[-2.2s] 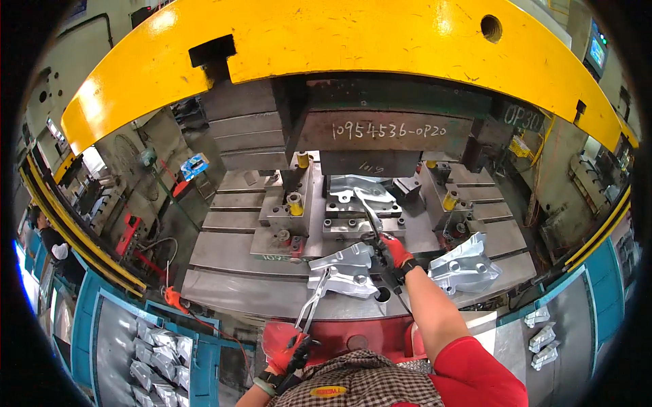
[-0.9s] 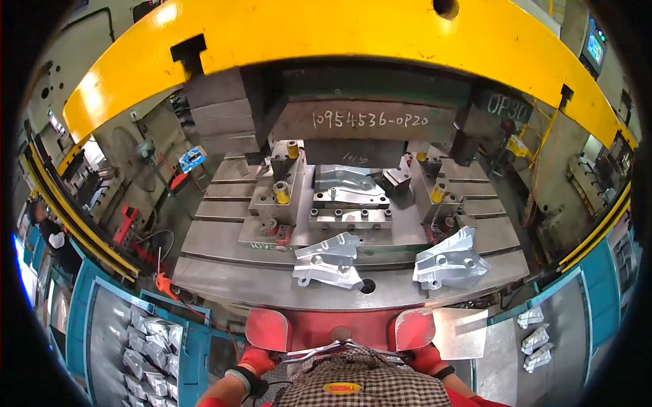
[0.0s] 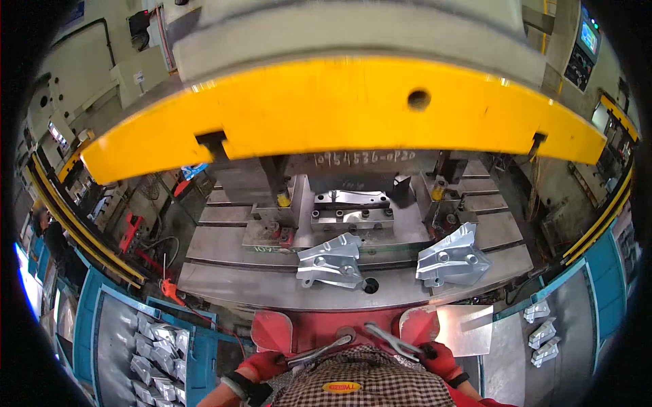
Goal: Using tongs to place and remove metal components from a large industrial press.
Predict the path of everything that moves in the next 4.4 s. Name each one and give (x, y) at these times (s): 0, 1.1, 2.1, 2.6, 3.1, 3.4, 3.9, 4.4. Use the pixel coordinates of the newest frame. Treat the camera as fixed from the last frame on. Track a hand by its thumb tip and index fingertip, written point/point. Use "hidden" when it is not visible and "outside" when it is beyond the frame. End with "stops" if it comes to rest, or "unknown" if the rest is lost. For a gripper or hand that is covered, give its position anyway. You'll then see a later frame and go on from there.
metal tongs: (318, 352) (343, 204) (300, 282) (299, 295) (295, 298) (295, 298) (309, 346) (318, 349)
metal tongs: (392, 341) (427, 301) (452, 297) (404, 251) (352, 209) (351, 211) (392, 357) (383, 352)
stamped silver metal bracket: (351, 186) (351, 186) (333, 257) stops
stamped silver metal bracket: (451, 257) (451, 257) (455, 257) (393, 204) (346, 183) stops
left hand: (288, 364)/(287, 357) (332, 233)/(332, 237) (288, 314)/(307, 321) (283, 326)/(297, 328) (285, 329)/(299, 331) (290, 333)/(296, 330) (282, 369)/(281, 355) (285, 363)/(285, 353)
right hand: (418, 356)/(419, 349) (425, 328)/(421, 328) (456, 327)/(447, 324) (410, 278)/(406, 285) (361, 228)/(356, 233) (367, 238)/(374, 232) (420, 367)/(418, 354) (406, 358)/(407, 352)

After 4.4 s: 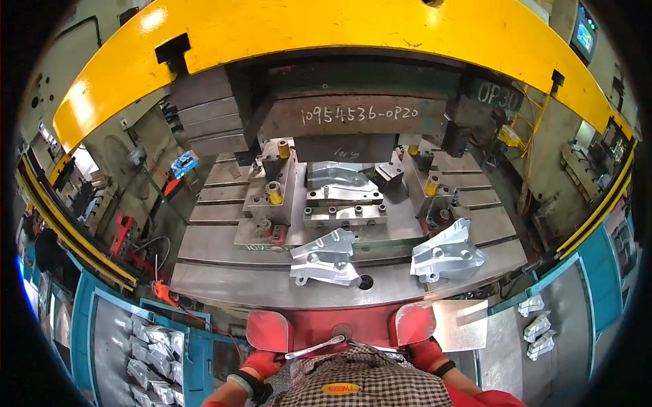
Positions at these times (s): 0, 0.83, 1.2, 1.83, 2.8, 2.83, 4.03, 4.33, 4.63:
metal tongs: (314, 348) (313, 347) (312, 292) (332, 200) (314, 247) (311, 255) (294, 292) stops
metal tongs: (379, 349) (385, 350) (403, 302) (408, 294) (405, 295) (405, 295) (432, 273) (366, 225) (350, 206)
stamped silver metal bracket: (341, 177) (341, 177) (341, 177) (339, 179) (339, 201) (337, 209) (325, 257) stops
stamped silver metal bracket: (447, 253) (447, 253) (447, 253) (447, 253) (447, 253) (447, 253) (426, 229) (356, 185) (340, 178)
left hand: (282, 363)/(281, 353) (284, 359)/(283, 349) (295, 316)/(293, 315) (323, 227)/(317, 225) (301, 279)/(296, 278) (297, 290)/(292, 289) (281, 330)/(283, 338) (284, 332)/(288, 334) (287, 334)/(294, 330)
right hand: (403, 354)/(404, 348) (408, 356)/(408, 345) (406, 336)/(406, 328) (407, 328)/(408, 322) (406, 330)/(406, 325) (406, 330)/(406, 325) (438, 307)/(429, 306) (375, 247)/(369, 257) (356, 224)/(352, 231)

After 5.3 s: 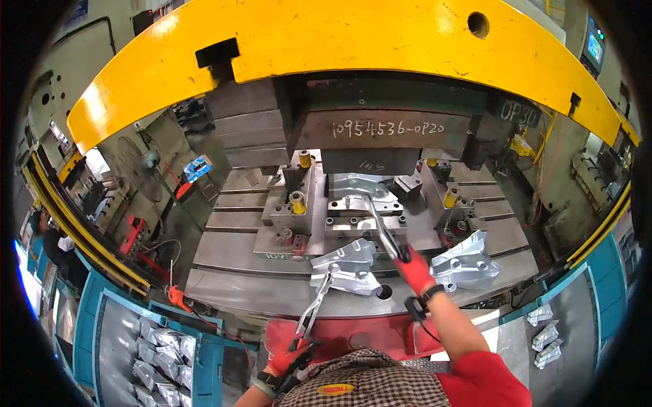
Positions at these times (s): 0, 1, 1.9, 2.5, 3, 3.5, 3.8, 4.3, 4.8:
metal tongs: (313, 308) (332, 355) (332, 350) (353, 204) (352, 204) (342, 252) (320, 296) (309, 292) (310, 301)
metal tongs: (382, 229) (411, 357) (409, 355) (425, 311) (424, 312) (422, 313) (422, 311) (468, 302) (442, 274)
stamped silver metal bracket: (361, 187) (361, 187) (361, 187) (361, 187) (363, 190) (366, 219) (350, 267) stops
stamped silver metal bracket: (465, 263) (465, 263) (465, 263) (465, 263) (465, 263) (465, 263) (465, 263) (470, 264) (450, 245)
left hand: (309, 348)/(314, 340) (299, 370)/(298, 360) (305, 368)/(304, 359) (342, 235)/(336, 232) (347, 227)/(341, 227) (328, 288)/(324, 285) (306, 329)/(304, 323) (296, 324)/(314, 328) (296, 337)/(306, 336)
right hand: (396, 259)/(401, 251) (424, 358)/(416, 352) (436, 363)/(429, 354) (429, 342)/(428, 337) (427, 341)/(428, 336) (429, 345)/(426, 337) (427, 340)/(426, 335) (467, 331)/(457, 336) (442, 305)/(434, 310)

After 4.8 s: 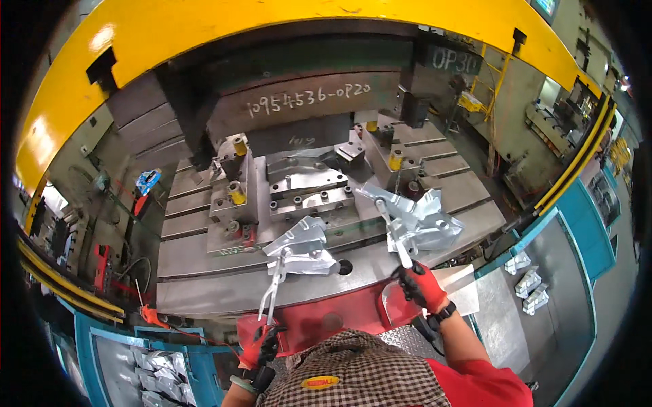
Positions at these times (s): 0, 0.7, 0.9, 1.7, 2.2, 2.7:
metal tongs: (272, 292) (272, 293) (271, 294) (465, 273) (459, 202) (342, 181)
metal tongs: (397, 239) (421, 268) (428, 267) (421, 280) (426, 289) (361, 270)
stamped silver metal bracket: (399, 209) (425, 231) (422, 228) (416, 255) (433, 249) (352, 228)
left hand: (268, 331)/(278, 328) (271, 331)/(280, 330) (270, 332)/(279, 330) (435, 264)/(434, 258) (431, 228)/(427, 220) (328, 215)/(321, 211)
right hand: (405, 271)/(398, 278) (431, 294)/(429, 299) (436, 296)/(431, 303) (427, 294)/(431, 282) (429, 310)/(436, 298) (379, 301)/(371, 299)

